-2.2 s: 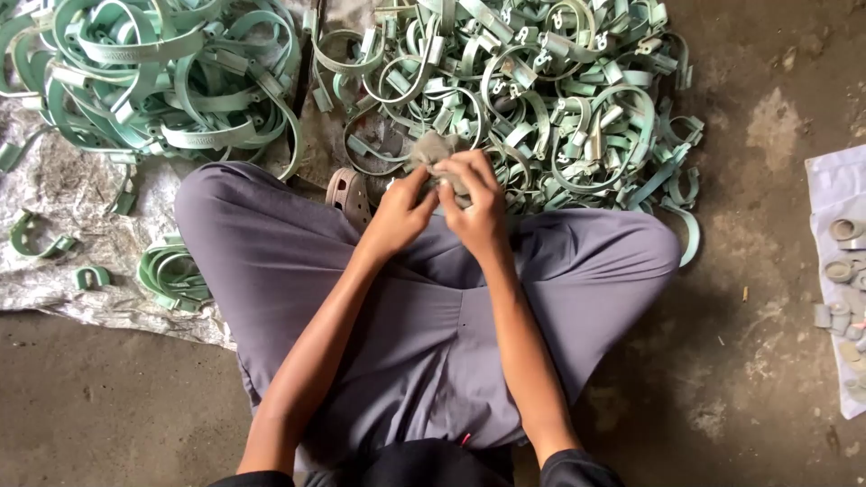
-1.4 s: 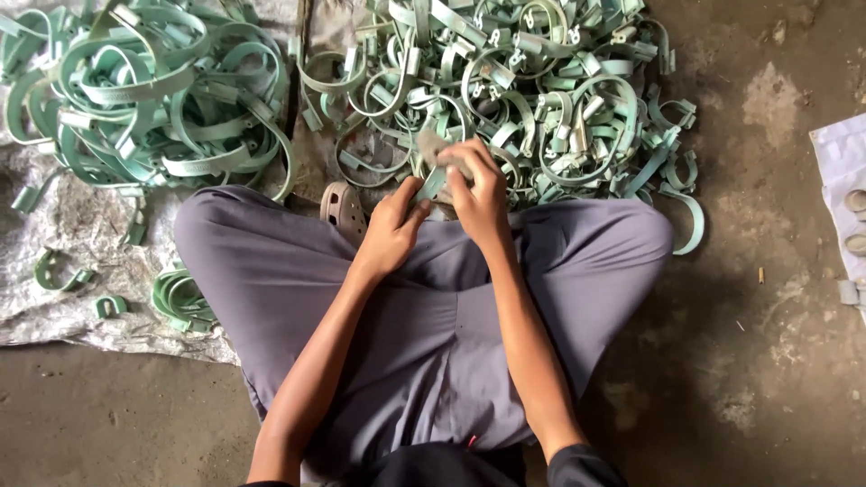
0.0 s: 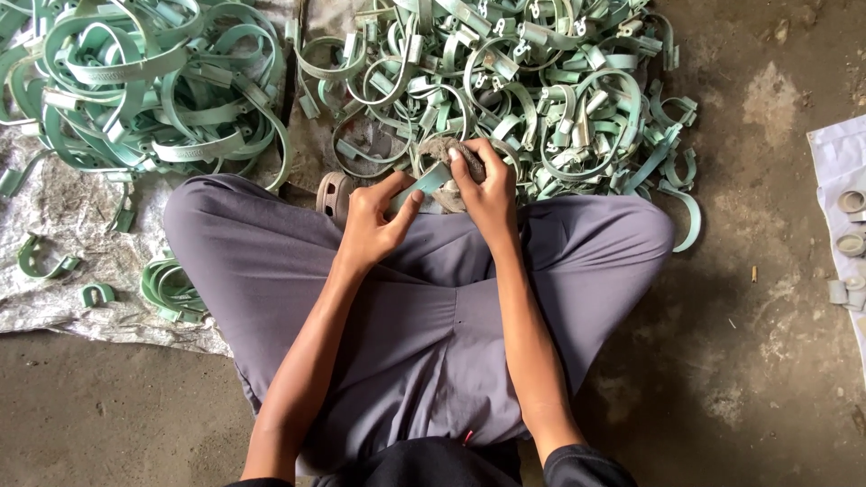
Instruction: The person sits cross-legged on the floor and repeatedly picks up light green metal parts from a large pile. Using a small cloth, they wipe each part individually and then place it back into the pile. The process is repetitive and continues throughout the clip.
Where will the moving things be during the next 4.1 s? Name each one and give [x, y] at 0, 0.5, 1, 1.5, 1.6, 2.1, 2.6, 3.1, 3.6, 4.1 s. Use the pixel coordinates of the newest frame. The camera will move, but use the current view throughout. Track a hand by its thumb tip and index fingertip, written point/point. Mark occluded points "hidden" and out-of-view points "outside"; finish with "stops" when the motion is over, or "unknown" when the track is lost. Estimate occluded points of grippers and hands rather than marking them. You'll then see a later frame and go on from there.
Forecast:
small gray-brown cloth: [451, 162] [482, 169] [489, 154] [438, 179] [441, 182] [449, 190] [441, 186] [454, 191] [493, 172] [467, 167]
light green curved clamp: [428, 183] [396, 159] [400, 161] [392, 171] [396, 170] [410, 176] [413, 176] [425, 182] [422, 175] [423, 187]
left hand: [420, 193]/[421, 195] [362, 167]/[370, 175] [374, 163]/[391, 171] [384, 170]/[401, 176] [385, 173]/[403, 179] [400, 173]/[409, 190] [399, 169]/[409, 191] [413, 174]/[418, 193] [430, 194]/[427, 189] [440, 206]/[439, 205]
right hand: [452, 153]/[453, 154] [537, 132]/[513, 141] [534, 142]/[523, 123] [462, 157]/[453, 145] [462, 158]/[456, 149] [450, 161]/[463, 164] [451, 166]/[447, 162] [473, 151]/[471, 183] [529, 133]/[516, 127] [477, 150]/[483, 139]

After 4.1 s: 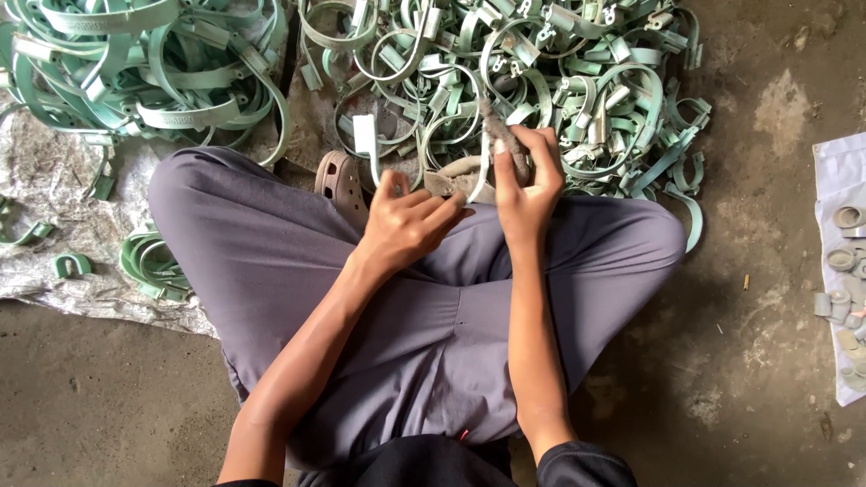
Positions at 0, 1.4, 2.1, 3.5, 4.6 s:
small gray-brown cloth: [487, 160] [476, 168] [467, 178] [490, 187] [481, 179]
light green curved clamp: [440, 179] [437, 186] [441, 193] [451, 163] [426, 222]
left hand: [457, 201]/[456, 199] [461, 202]/[461, 200] [468, 214]/[466, 210] [435, 179]/[433, 195] [418, 161]/[424, 210]
right hand: [500, 142]/[507, 131] [487, 155]/[483, 136] [484, 139]/[483, 147] [519, 143]/[509, 149] [491, 160]/[492, 141]

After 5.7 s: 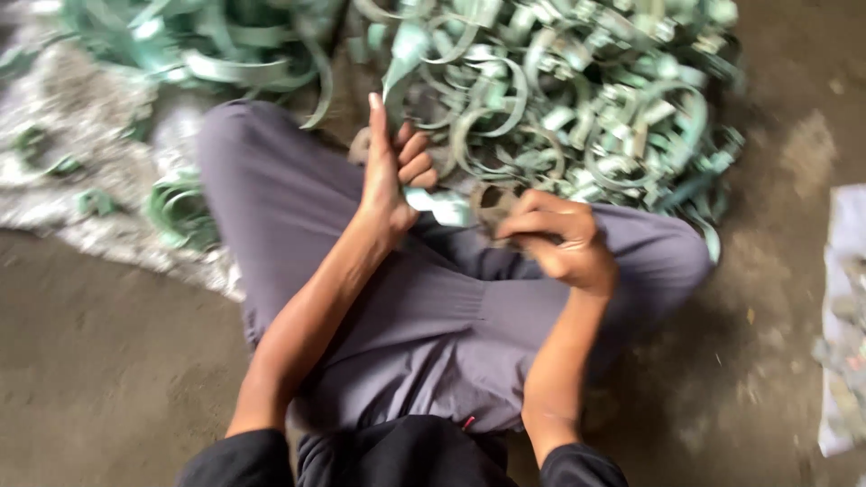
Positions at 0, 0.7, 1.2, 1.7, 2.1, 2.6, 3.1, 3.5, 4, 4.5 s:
small gray-brown cloth: [498, 211] [483, 211] [478, 212] [484, 209] [495, 204] [506, 197] [511, 213] [520, 202] [614, 154] [523, 161]
light green curved clamp: [406, 135] [87, 156] hidden hidden hidden hidden hidden hidden hidden hidden
pale dusty green curved clamp: outside outside outside outside outside outside [403, 16] [475, 54] [473, 98] [457, 123]
left hand: [369, 95]/[386, 149] [83, 155]/[91, 174] unknown
right hand: [502, 225]/[492, 234] [485, 172]/[483, 165] [485, 177]/[481, 168] [495, 172]/[490, 162] [501, 165]/[500, 159] [516, 155]/[512, 146] [520, 170]/[515, 161] [565, 149]/[551, 143] [692, 105]/[659, 109] [562, 129]/[534, 108]

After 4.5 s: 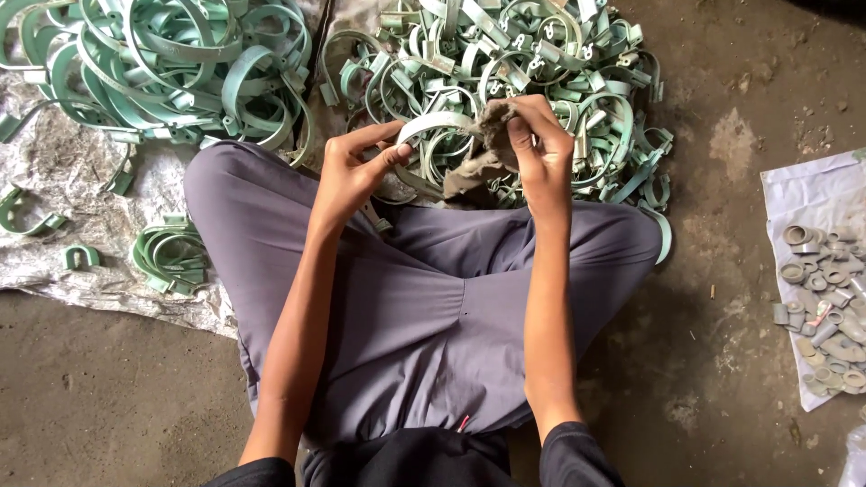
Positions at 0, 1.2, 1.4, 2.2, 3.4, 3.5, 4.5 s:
small gray-brown cloth: [487, 149] [454, 163] [453, 169] [452, 159] [452, 169] [453, 172] [453, 177]
left hand: [416, 148]/[408, 122] [409, 141]/[408, 121] [404, 136]/[402, 120] [399, 129]/[401, 121] [394, 123]/[400, 115] [395, 123]/[398, 114] [402, 116]/[412, 114]
right hand: [514, 117]/[490, 105] [476, 139]/[484, 168] [469, 148]/[475, 163] [475, 140]/[467, 134] [465, 142]/[464, 148] [465, 146]/[462, 142] [468, 145]/[466, 164]

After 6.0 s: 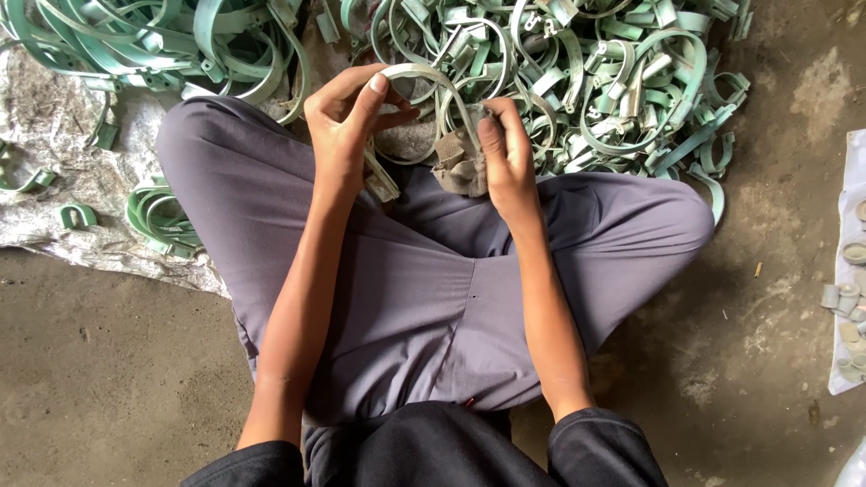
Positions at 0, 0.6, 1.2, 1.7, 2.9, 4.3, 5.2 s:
pale dusty green curved clamp: [409, 74] [405, 65] [409, 74] [419, 87] [423, 93] [416, 89] [405, 83]
left hand: [380, 79]/[398, 73] [374, 73]/[389, 68] [380, 79]/[398, 75] [394, 86]/[408, 100] [399, 94]/[412, 86] [389, 89]/[404, 83] [376, 83]/[391, 85]
right hand: [483, 121]/[474, 116] [499, 119]/[497, 84] [489, 123]/[487, 106] [493, 128]/[488, 146] [485, 122]/[480, 127] [484, 127]/[477, 124] [470, 133]/[461, 117]

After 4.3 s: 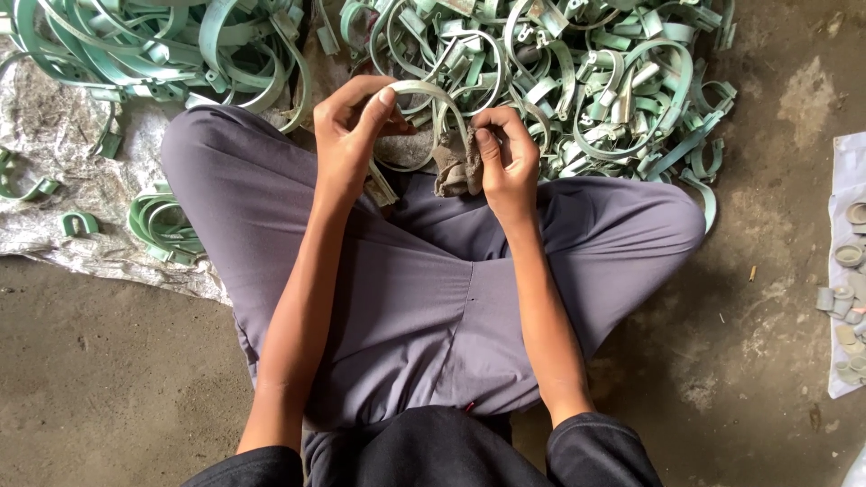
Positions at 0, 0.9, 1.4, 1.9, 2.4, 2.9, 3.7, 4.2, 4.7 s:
pale dusty green curved clamp: [415, 92] [405, 86] [397, 85] [401, 89] [398, 80] [400, 86] [407, 88] [412, 83] [417, 93]
left hand: [390, 92]/[404, 87] [377, 86]/[392, 89] [364, 81]/[381, 85] [377, 81]/[395, 100] [367, 76]/[386, 95] [378, 80]/[394, 103] [382, 83]/[406, 104] [377, 82]/[393, 97] [387, 94]/[404, 96]
right hand: [481, 128]/[474, 126] [468, 135]/[458, 120] [462, 165]/[456, 123] [458, 185]/[459, 133] [466, 163]/[463, 104] [460, 163]/[452, 130] [464, 162]/[464, 107] [482, 135]/[470, 101] [475, 133]/[467, 124]

